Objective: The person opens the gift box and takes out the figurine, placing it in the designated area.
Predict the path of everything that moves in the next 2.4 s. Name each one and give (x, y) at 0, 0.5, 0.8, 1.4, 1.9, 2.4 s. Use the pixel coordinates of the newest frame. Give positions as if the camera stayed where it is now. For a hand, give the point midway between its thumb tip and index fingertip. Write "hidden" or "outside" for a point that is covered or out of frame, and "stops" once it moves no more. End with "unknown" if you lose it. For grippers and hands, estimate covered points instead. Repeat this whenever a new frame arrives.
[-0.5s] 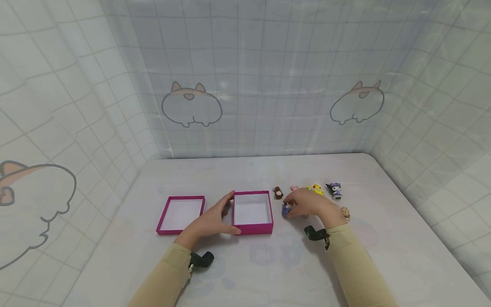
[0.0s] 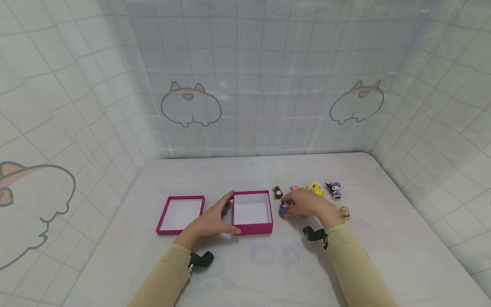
right hand: (277, 212) (278, 212) (278, 212) (279, 211) (279, 209) (284, 203)

